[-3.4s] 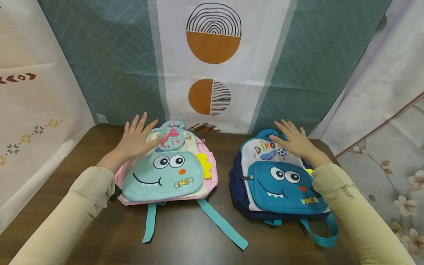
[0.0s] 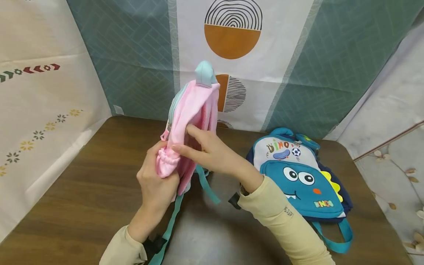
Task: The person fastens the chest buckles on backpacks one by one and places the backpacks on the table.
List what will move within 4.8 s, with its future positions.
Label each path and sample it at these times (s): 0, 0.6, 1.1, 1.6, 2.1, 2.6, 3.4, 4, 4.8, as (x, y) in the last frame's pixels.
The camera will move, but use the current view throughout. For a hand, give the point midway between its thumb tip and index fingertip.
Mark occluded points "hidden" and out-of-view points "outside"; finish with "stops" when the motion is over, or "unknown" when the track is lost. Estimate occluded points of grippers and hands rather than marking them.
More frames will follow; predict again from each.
pink dinosaur backpack: (189, 132) (173, 140) (178, 137) (186, 129) (193, 134) (197, 147) (195, 158) (195, 162) (195, 162)
left hand: (166, 152) (132, 156) (133, 156) (140, 145) (145, 136) (154, 133) (161, 145) (159, 149) (164, 146)
right hand: (177, 147) (213, 121) (234, 120) (239, 127) (240, 133) (235, 142) (224, 154) (224, 159) (215, 154)

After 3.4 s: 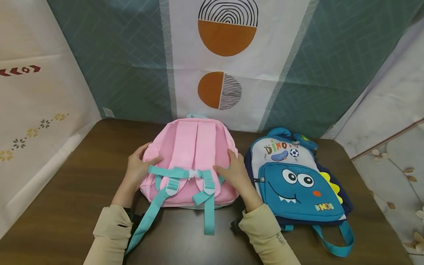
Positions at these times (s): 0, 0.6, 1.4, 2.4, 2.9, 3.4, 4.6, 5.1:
left hand: (154, 150) (152, 154) (157, 152) (190, 175) (190, 172) (188, 177) (187, 169) (186, 171)
right hand: (221, 157) (221, 163) (212, 159) (193, 176) (195, 167) (199, 162) (196, 168) (196, 169)

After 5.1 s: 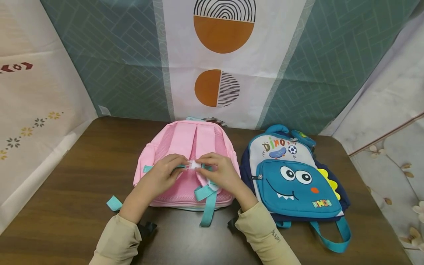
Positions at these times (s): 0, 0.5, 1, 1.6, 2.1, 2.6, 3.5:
left hand: (184, 169) (185, 166) (186, 161) (188, 165) (188, 168) (204, 175) (254, 144)
right hand: (193, 167) (194, 166) (195, 165) (195, 168) (191, 170) (204, 174) (263, 206)

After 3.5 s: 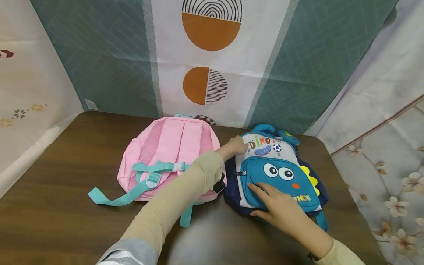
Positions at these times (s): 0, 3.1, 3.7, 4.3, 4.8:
navy blue dinosaur backpack: (276, 174) (305, 164) (295, 162) (276, 169) (271, 170)
left hand: (240, 141) (255, 122) (252, 135) (248, 163) (242, 165)

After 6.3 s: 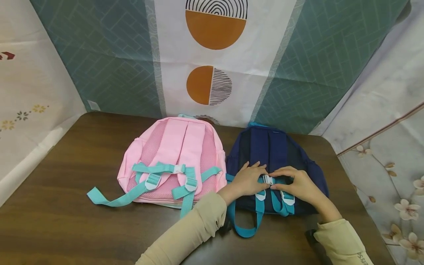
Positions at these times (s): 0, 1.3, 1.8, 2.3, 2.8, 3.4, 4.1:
right hand: (271, 182) (280, 177) (281, 178) (279, 178) (281, 178) (282, 176) unknown

